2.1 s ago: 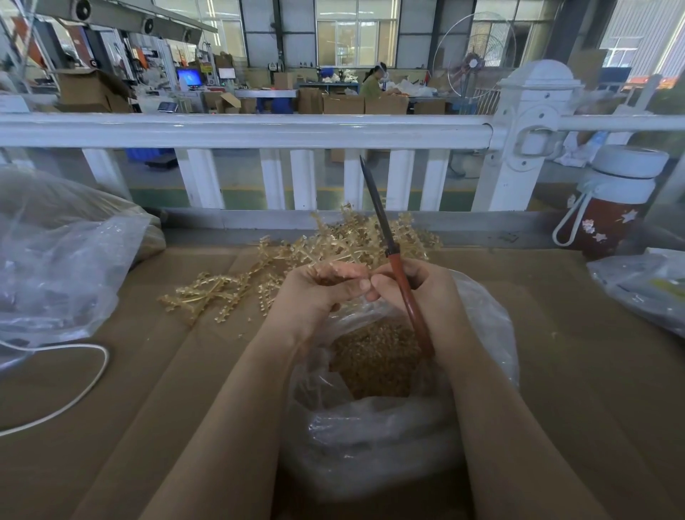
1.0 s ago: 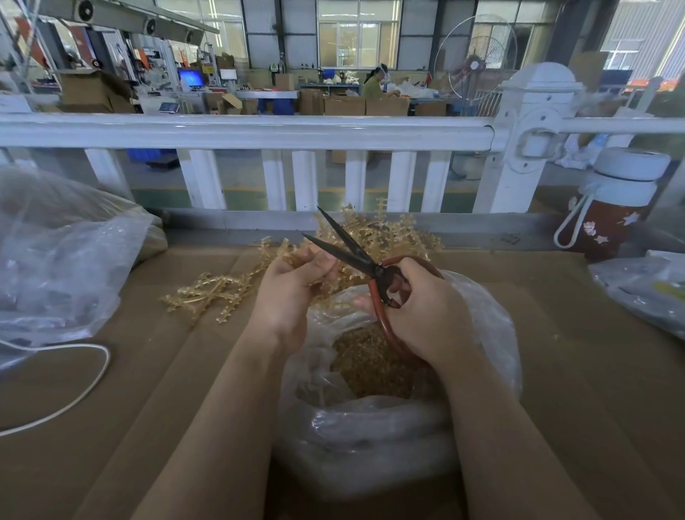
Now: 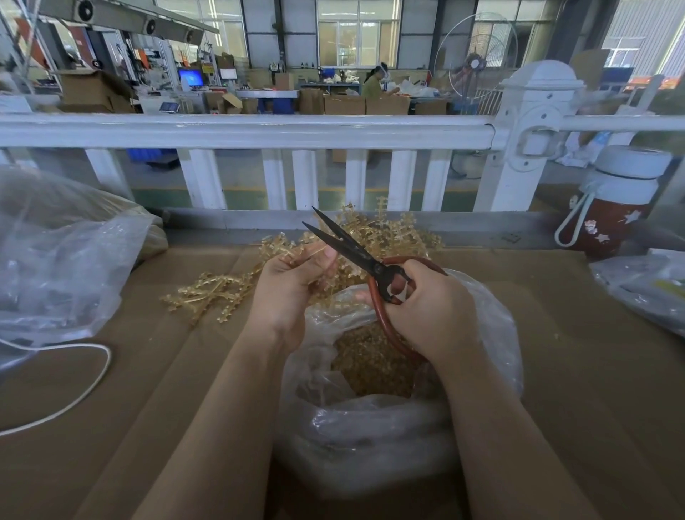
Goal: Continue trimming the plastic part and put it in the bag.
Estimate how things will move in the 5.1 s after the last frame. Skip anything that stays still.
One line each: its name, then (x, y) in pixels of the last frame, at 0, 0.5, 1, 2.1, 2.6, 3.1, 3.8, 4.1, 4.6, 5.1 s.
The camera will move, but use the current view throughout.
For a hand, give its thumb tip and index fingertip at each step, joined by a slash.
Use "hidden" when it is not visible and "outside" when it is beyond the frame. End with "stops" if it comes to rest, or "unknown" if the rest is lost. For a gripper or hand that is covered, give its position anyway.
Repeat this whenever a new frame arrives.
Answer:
gold plastic branched sprig: (318, 251) (318, 250) (334, 265) (316, 251) (316, 250) (319, 251) (317, 244) (318, 242) (323, 245) (323, 243)
left hand: (336, 250)/(338, 253) (335, 251)/(336, 255) (356, 262)/(355, 266) (336, 255)/(346, 251) (335, 253)/(338, 253) (339, 256)/(346, 253) (330, 244)/(340, 247) (328, 244)/(341, 247) (339, 249)/(348, 250) (338, 250)/(344, 249)
right hand: (360, 288)/(388, 289) (357, 290)/(384, 288) (360, 282)/(369, 286) (353, 294)/(385, 284) (356, 291)/(387, 290) (358, 290)/(385, 286) (357, 291)/(386, 290) (357, 292)/(385, 286) (357, 290)/(386, 286) (355, 291)/(386, 291)

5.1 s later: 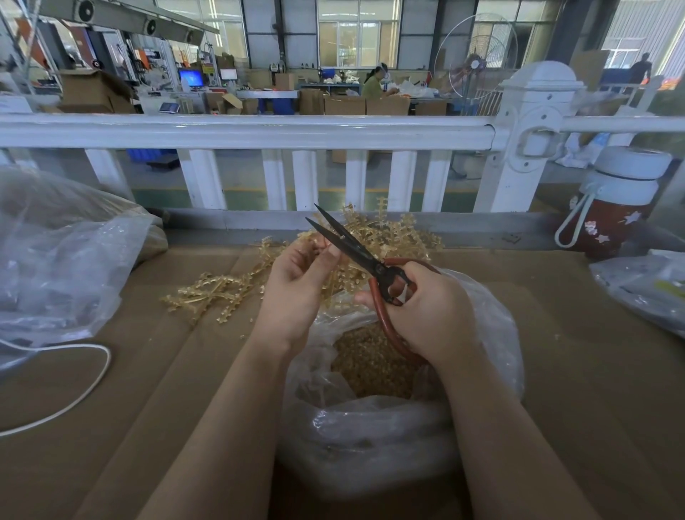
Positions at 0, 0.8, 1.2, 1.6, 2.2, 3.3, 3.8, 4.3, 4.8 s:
red-handled scissors: (381, 270) (380, 271) (379, 271) (379, 270) (378, 270) (428, 240) (423, 242) (381, 267) (378, 270)
gold plastic branched sprig: (323, 243) (324, 242) (322, 242) (323, 242) (322, 243) (381, 258) (354, 251) (320, 230) (317, 229)
left hand: (337, 250)/(344, 249) (340, 248)/(340, 252) (340, 248)/(340, 251) (343, 247)/(346, 251) (340, 247)/(344, 248) (368, 296)/(358, 270) (348, 262)/(352, 261) (333, 247)/(339, 249) (329, 251)/(341, 256)
right hand: (355, 292)/(386, 292) (351, 295)/(377, 295) (354, 296)/(380, 298) (353, 294)/(382, 293) (357, 292)/(386, 294) (393, 260)/(404, 266) (387, 257)/(397, 261) (352, 296)/(379, 284) (350, 299)/(385, 287)

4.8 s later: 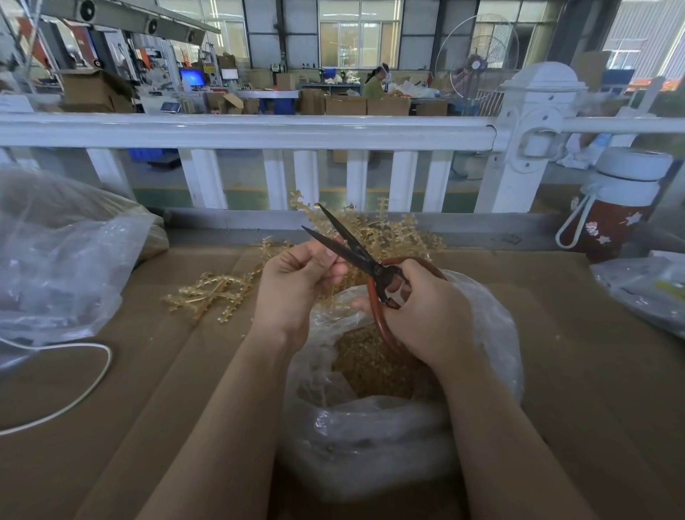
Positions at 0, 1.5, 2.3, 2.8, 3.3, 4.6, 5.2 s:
red-handled scissors: (379, 271) (377, 271) (381, 266) (399, 252) (391, 255) (377, 273) (376, 272)
gold plastic branched sprig: (319, 229) (318, 231) (321, 233) (359, 270) (356, 265) (322, 244) (320, 241)
left hand: (330, 252)/(342, 257) (334, 254)/(340, 255) (333, 253)/(342, 254) (366, 277)/(368, 270) (366, 271)/(362, 270) (330, 250)/(344, 259) (327, 253)/(336, 262)
right hand: (352, 300)/(386, 287) (353, 296)/(388, 292) (354, 291)/(381, 291) (375, 276)/(373, 276) (367, 283)/(371, 280) (351, 296)/(387, 291) (352, 295)/(383, 287)

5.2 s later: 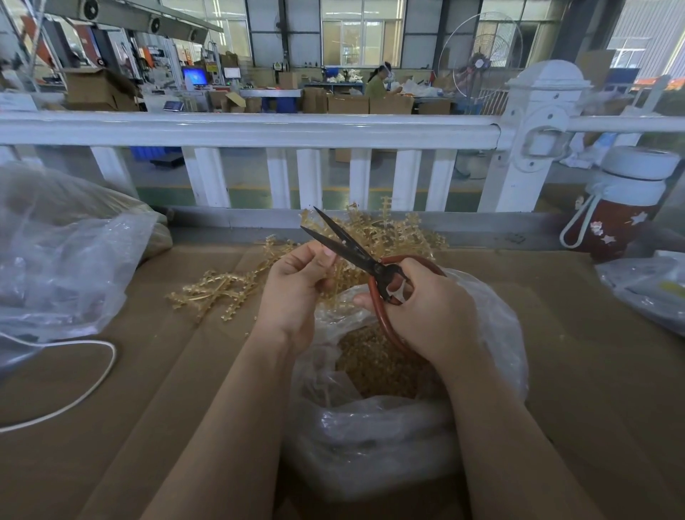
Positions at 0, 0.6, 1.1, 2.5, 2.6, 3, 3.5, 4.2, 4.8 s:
red-handled scissors: (380, 270) (380, 271) (382, 270) (379, 271) (379, 270) (396, 254) (408, 249) (382, 269) (379, 276)
gold plastic branched sprig: (324, 239) (324, 238) (328, 241) (324, 239) (326, 239) (360, 265) (359, 258) (332, 253) (333, 257)
left hand: (331, 251)/(340, 260) (335, 248)/(343, 252) (335, 255)/(342, 260) (334, 249)/(340, 253) (334, 251)/(338, 259) (363, 270)/(364, 272) (354, 254)/(354, 262) (326, 251)/(338, 254) (330, 255)/(342, 258)
right hand: (356, 293)/(387, 286) (355, 292)/(386, 287) (357, 291)/(389, 286) (354, 294)/(381, 287) (354, 292)/(379, 291) (372, 274)/(375, 286) (381, 270)/(379, 277) (355, 289)/(389, 283) (360, 290)/(389, 291)

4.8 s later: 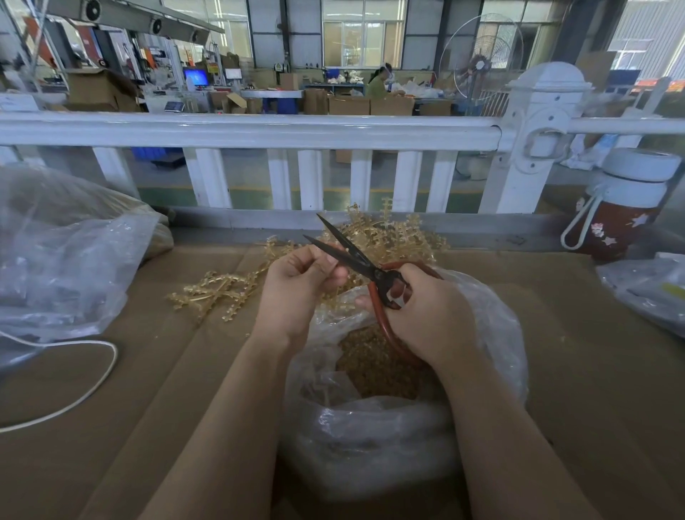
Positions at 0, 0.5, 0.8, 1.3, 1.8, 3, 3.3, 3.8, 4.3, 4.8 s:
left hand: (331, 256)/(344, 259) (331, 255)/(338, 263) (331, 255)/(331, 253) (333, 260)/(344, 257) (333, 260)/(338, 257) (327, 255)/(339, 252) (328, 255)/(338, 254) (330, 250)/(340, 251) (332, 258)/(341, 253) (338, 255)/(351, 254)

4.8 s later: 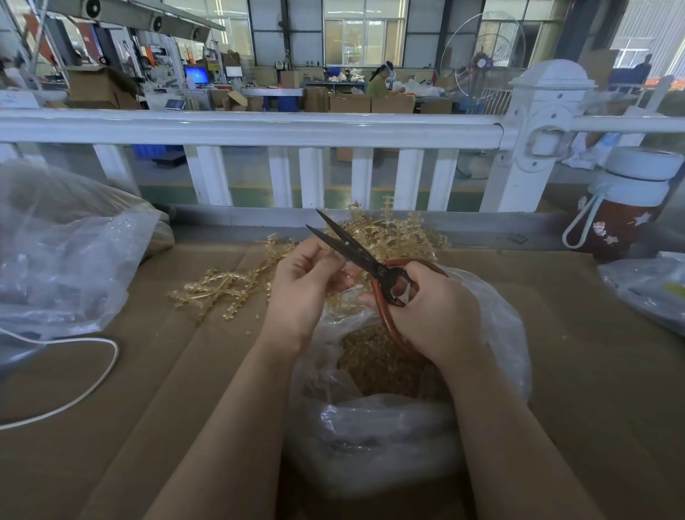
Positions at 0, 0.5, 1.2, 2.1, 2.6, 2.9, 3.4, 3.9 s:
red-handled scissors: (383, 272) (387, 265) (405, 254) (451, 234) (467, 233) (443, 237) (408, 246) (423, 240)
gold plastic branched sprig: hidden hidden hidden (399, 255) (395, 251) (356, 220) (350, 233) (351, 245)
left hand: (340, 252)/(354, 252) (326, 249)/(335, 251) (309, 238)/(317, 239) (362, 318)/(361, 314) (370, 274)/(376, 280) (360, 242)/(363, 245) (383, 255)/(375, 261) (380, 256)/(374, 261)
right hand: (360, 294)/(390, 292) (361, 287)/(387, 294) (378, 269)/(387, 285) (410, 255)/(412, 262) (435, 242)/(425, 258) (414, 249)/(410, 264) (378, 272)/(378, 276) (385, 267)/(389, 266)

